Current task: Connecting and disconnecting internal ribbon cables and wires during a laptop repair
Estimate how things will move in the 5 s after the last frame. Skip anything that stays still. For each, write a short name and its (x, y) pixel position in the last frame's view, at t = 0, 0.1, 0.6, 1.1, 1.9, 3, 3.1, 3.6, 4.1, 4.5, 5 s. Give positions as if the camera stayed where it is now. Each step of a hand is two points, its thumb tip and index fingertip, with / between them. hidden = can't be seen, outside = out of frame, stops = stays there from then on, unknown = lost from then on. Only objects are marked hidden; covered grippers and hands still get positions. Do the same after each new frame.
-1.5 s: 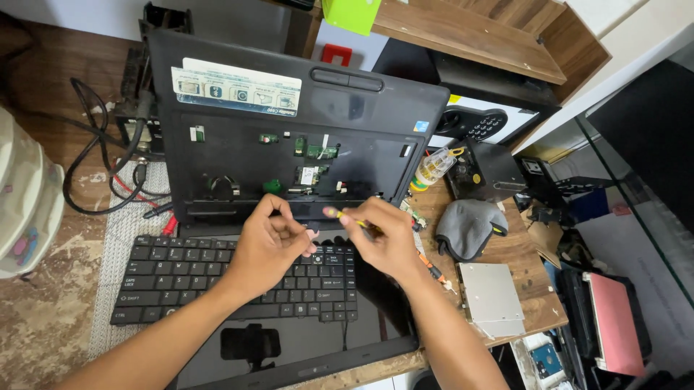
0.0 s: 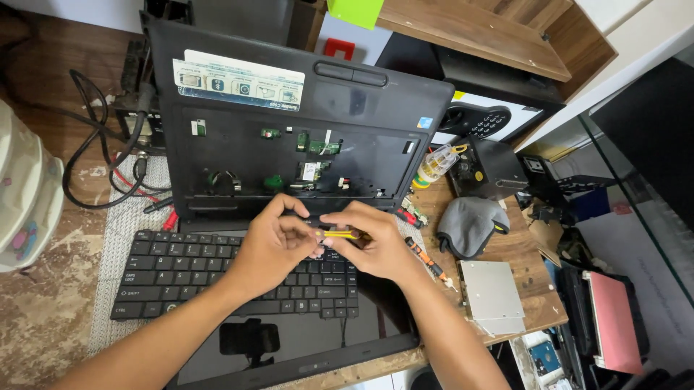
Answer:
yellow-handled small tool: (340, 234) (343, 238) (348, 236) (352, 223) (366, 212) (356, 213) (360, 212) (350, 218) (362, 214) (354, 219) (358, 226)
small black keycap: (319, 226) (318, 227) (324, 226) (315, 221) (314, 224) (319, 232) (317, 230) (322, 235) (323, 240) (320, 231) (323, 229)
left hand: (316, 242)/(307, 219) (317, 240)/(310, 218) (320, 232)/(314, 216) (312, 227)/(310, 212) (312, 229)/(314, 218) (319, 240)/(309, 221) (315, 239)/(308, 224) (322, 246)/(313, 223) (323, 253)/(312, 230) (317, 245)/(305, 217) (320, 239)/(317, 226)
right hand: (327, 235)/(323, 223) (326, 234)/(321, 226) (333, 229)/(333, 233) (337, 223)/(337, 221) (353, 205)/(353, 215) (344, 207)/(346, 215) (350, 206)/(349, 214) (337, 213)/(338, 220) (344, 209)/(352, 218) (335, 216)/(350, 225) (339, 223)/(354, 232)

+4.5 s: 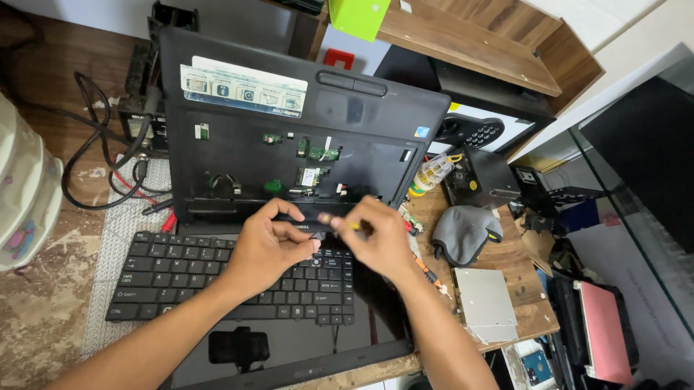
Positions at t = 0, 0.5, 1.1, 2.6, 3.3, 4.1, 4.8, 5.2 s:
left hand: (315, 250)/(303, 222) (318, 244)/(315, 231) (320, 249)/(306, 197) (320, 245)/(318, 219) (322, 247)/(319, 225) (318, 245)/(313, 211) (320, 243)/(316, 220) (321, 245)/(318, 221)
right hand: (333, 221)/(348, 230) (337, 228)/(351, 238) (336, 220)/(346, 232) (334, 228)/(341, 237) (329, 230)/(341, 244) (334, 223)/(342, 231) (331, 231)/(340, 240) (330, 233)/(337, 241)

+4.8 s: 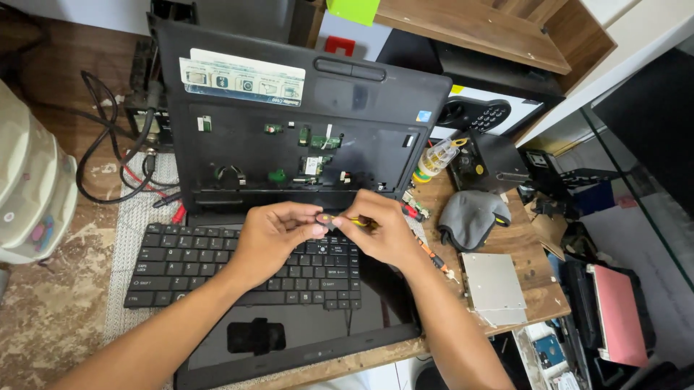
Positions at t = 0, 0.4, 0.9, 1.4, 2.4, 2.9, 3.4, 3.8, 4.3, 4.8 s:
yellow-handled small tool: (350, 221) (350, 221) (355, 222) (354, 219) (359, 231) (357, 233) (325, 223) stops
small black keycap: (325, 222) (327, 223) (321, 219) (324, 222) (327, 220) (328, 238) (317, 239) stops
left hand: (325, 231)/(321, 209) (327, 233)/(323, 209) (321, 228)/(318, 209) (328, 230)/(326, 213) (321, 229)/(323, 212) (321, 231)/(326, 225) (301, 252)/(308, 249) (299, 250)/(308, 253) (292, 257)/(302, 260) (295, 253)/(303, 256)
right hand: (336, 218)/(345, 227) (334, 220)/(342, 228) (339, 220)/(351, 231) (336, 215)/(345, 227) (332, 234)/(326, 212) (337, 239)/(327, 230) (329, 244)/(323, 244) (335, 236)/(330, 234) (327, 243)/(325, 239) (324, 241)/(323, 236)

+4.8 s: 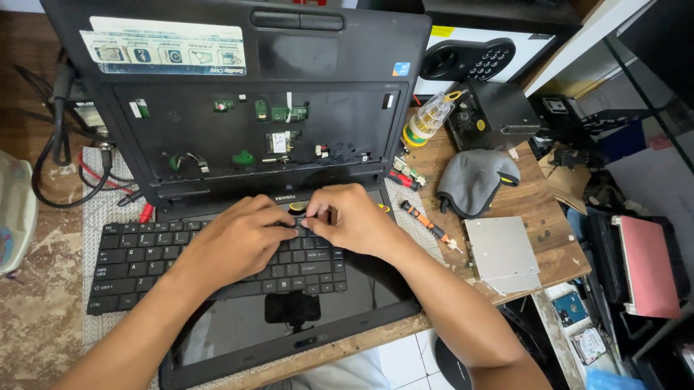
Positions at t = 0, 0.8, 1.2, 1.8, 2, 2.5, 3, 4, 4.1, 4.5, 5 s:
yellow-handled small tool: (304, 207) (304, 207) (304, 207) (304, 207) (304, 207) (304, 207) (320, 204) (344, 206) (346, 206) (355, 207) (359, 206)
left hand: (278, 237)/(287, 240) (289, 316)/(295, 220) (291, 301)/(291, 234) (294, 297)/(286, 237) (297, 300)/(289, 238) (296, 262)/(286, 235) (300, 255)/(296, 233) (310, 221)/(316, 215) (310, 222)/(316, 218) (310, 224)/(319, 217) (311, 229)/(317, 226)
right hand: (307, 222)/(305, 218) (303, 227)/(304, 217) (302, 225)/(305, 215) (305, 225)/(312, 221) (304, 227)/(313, 222) (308, 223)/(312, 220) (333, 207)/(335, 199) (360, 211)/(355, 202) (362, 212)/(358, 203) stops

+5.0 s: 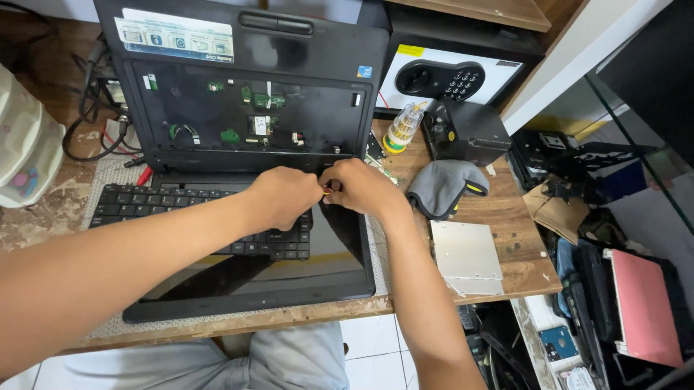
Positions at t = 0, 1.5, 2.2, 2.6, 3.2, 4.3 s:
yellow-handled small tool: (327, 193) (337, 215) stops
left hand: (284, 210)/(289, 207) (297, 204)/(290, 205) (290, 200)/(283, 207) (283, 206)/(288, 202) (288, 200)/(293, 200) (276, 200)/(269, 204)
right hand: (329, 201)/(322, 189) (311, 207)/(312, 193) (311, 201)/(309, 190) (306, 205)/(307, 188) (304, 200)/(299, 185) (300, 194)/(304, 198)

